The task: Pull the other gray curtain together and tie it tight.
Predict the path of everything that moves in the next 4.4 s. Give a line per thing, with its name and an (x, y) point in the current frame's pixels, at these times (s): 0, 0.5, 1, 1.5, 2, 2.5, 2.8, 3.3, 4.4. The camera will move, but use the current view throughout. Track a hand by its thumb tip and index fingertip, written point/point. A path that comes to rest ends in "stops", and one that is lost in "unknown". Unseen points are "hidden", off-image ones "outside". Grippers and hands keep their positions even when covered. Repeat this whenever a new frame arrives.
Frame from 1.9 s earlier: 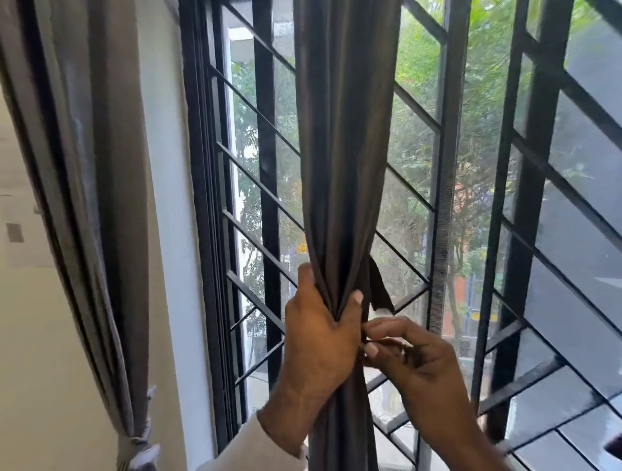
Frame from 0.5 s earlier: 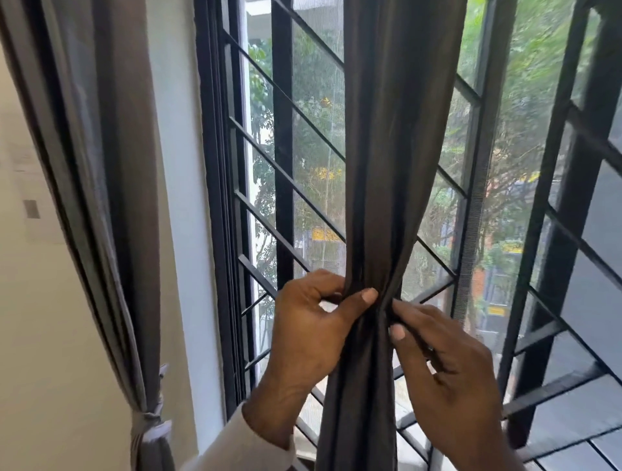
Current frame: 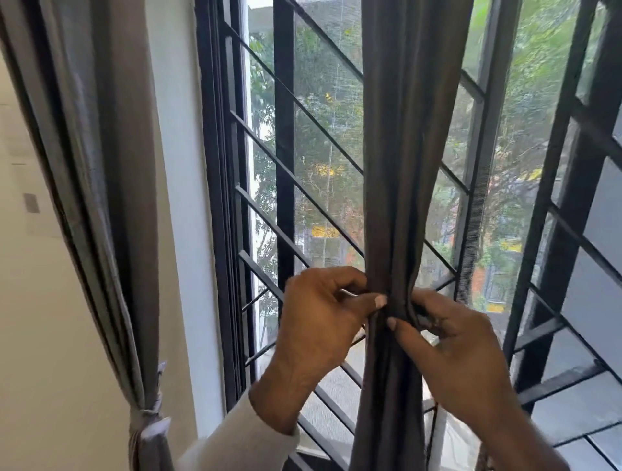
dark gray curtain with attached tie: (397, 243) (415, 245) (411, 240) (415, 246) (427, 231) (451, 180) (451, 217) (436, 223) (392, 218)
left hand: (382, 297)/(379, 293) (402, 294)/(338, 205) (399, 278)/(381, 257) (352, 299)/(409, 301) (414, 288)/(416, 299) (488, 163)/(443, 122) (450, 179)/(478, 149) (415, 237)/(414, 170) (397, 173)/(388, 173)
right hand: (392, 325)/(385, 295) (420, 313)/(407, 287) (429, 311)/(426, 294) (441, 323)/(430, 310) (422, 324)/(425, 301) (506, 189)/(519, 176) (493, 261)/(493, 257) (469, 240)/(504, 228) (433, 238)/(427, 231)

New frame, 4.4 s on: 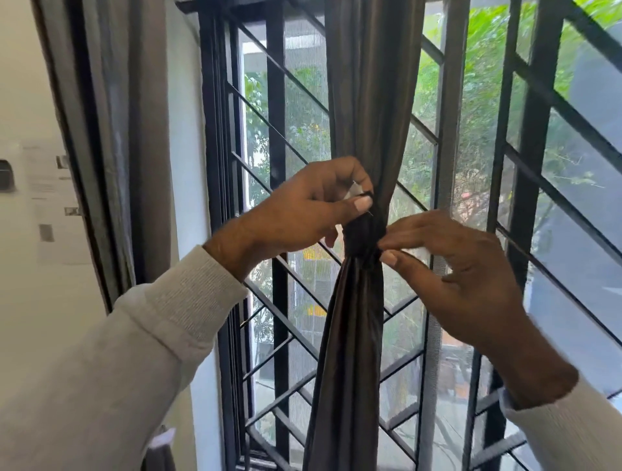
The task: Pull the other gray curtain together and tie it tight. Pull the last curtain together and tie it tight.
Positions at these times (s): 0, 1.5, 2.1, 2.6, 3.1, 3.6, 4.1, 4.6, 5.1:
dark gray curtain with attached tie: (363, 238) (368, 243) (366, 240) (366, 239) (375, 226) outside stops
left hand: (362, 205)/(357, 204) (355, 256)/(356, 250) (334, 248)/(339, 248) (324, 260)/(326, 260) (365, 239)/(358, 241) (580, 292)/(551, 289) outside outside outside
right hand: (389, 251)/(384, 246) (410, 235)/(391, 230) (391, 209)/(395, 217) (394, 196)/(401, 203) (413, 218)/(422, 225) outside outside outside outside

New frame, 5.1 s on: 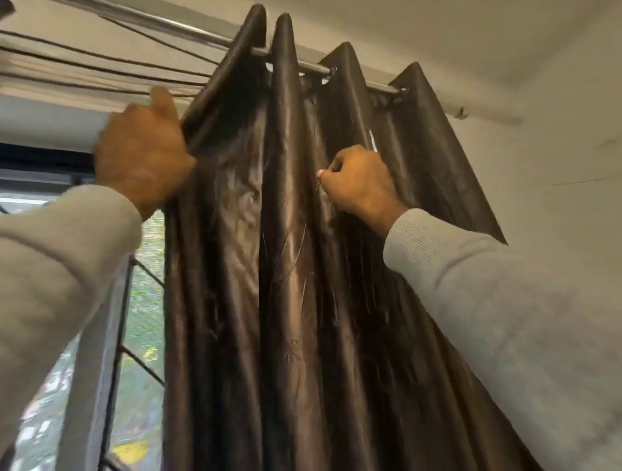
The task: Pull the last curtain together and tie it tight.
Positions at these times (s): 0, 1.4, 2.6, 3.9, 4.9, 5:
dark gray curtain with attached tie: (326, 311) (251, 312) (272, 289) (270, 303) (211, 264) (198, 261)
left hand: (193, 145)/(153, 111) (121, 161)/(150, 165) (138, 152)/(132, 142) (180, 165)/(155, 124) (169, 70)/(173, 120) (128, 35)/(164, 93)
right hand: (317, 171)/(329, 179) (132, 80)/(136, 71) (292, 128)/(302, 126) (282, 127)/(306, 119) (203, 17)/(197, 67) (218, 0)/(196, 50)

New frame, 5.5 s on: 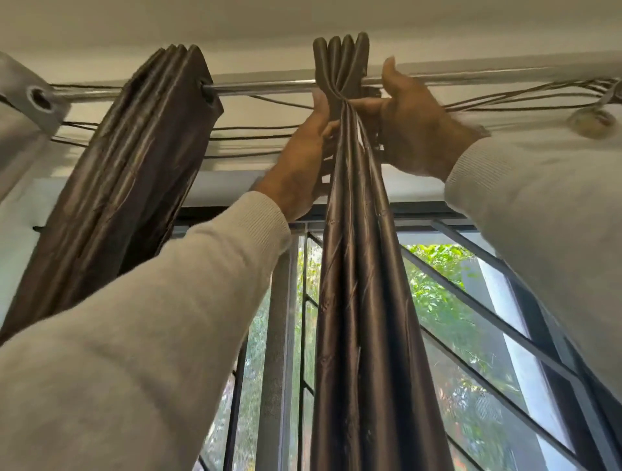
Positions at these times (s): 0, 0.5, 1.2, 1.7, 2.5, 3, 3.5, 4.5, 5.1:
dark gray curtain with attached tie: (369, 311) (368, 395) outside outside outside outside outside outside outside
left hand: (329, 90)/(364, 136) (307, 271)/(369, 293) (372, 470)/(375, 461) outside outside outside outside outside outside
right hand: (390, 58)/(342, 119) (388, 250)/(355, 256) (393, 430)/(402, 399) outside unknown

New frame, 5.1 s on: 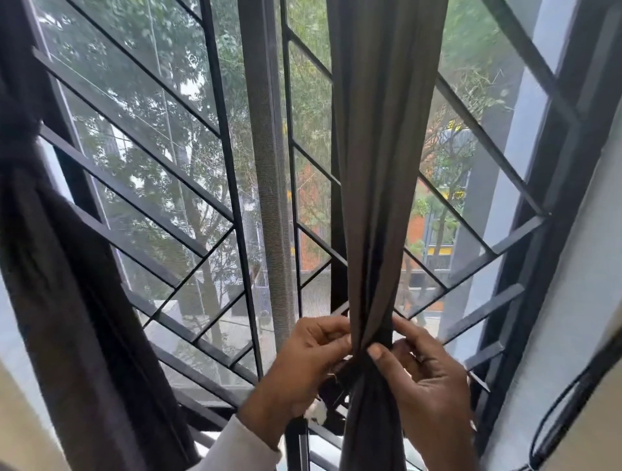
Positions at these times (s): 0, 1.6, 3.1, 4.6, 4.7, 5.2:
dark gray curtain with attached tie: (375, 262) (367, 267) (378, 289) (380, 295) (380, 293) (347, 311)
left hand: (366, 335)/(372, 332) (392, 357)/(391, 357) (385, 354)/(377, 304) (379, 355)/(366, 334) (365, 344)/(362, 332) (332, 367)/(333, 361)
right hand: (375, 351)/(385, 320) (387, 381)/(382, 386) (415, 330)/(411, 338) (409, 331)/(400, 332) (409, 331)/(400, 333) (369, 319)/(365, 329)

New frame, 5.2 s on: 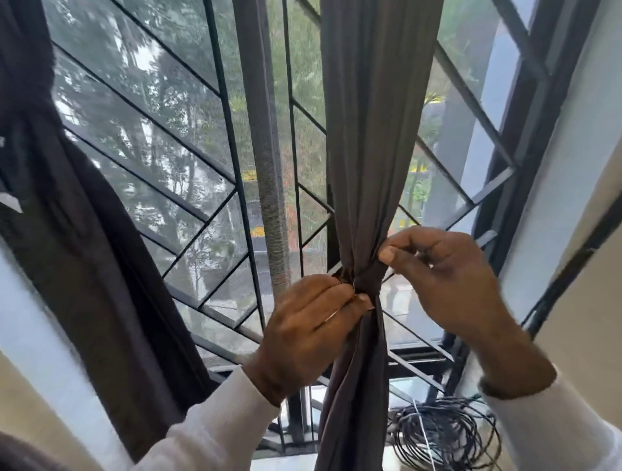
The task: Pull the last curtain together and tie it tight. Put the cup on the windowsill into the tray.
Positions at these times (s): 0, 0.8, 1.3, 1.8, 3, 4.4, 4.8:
dark gray curtain with attached tie: (363, 248) (358, 252) (367, 250) (364, 254) (365, 258) (257, 360) (257, 360)
left hand: (353, 296)/(353, 292) (312, 289)/(315, 282) (319, 277)/(320, 268) (307, 286)/(313, 274) (315, 292)/(318, 291) (402, 441)/(404, 432) (362, 461)/(358, 445)
right hand: (384, 252)/(383, 259) (344, 294)/(346, 275) (339, 286)/(336, 279) (325, 294)/(323, 274) (358, 263)/(363, 262) (426, 449)/(430, 456) (381, 464)/(379, 463)

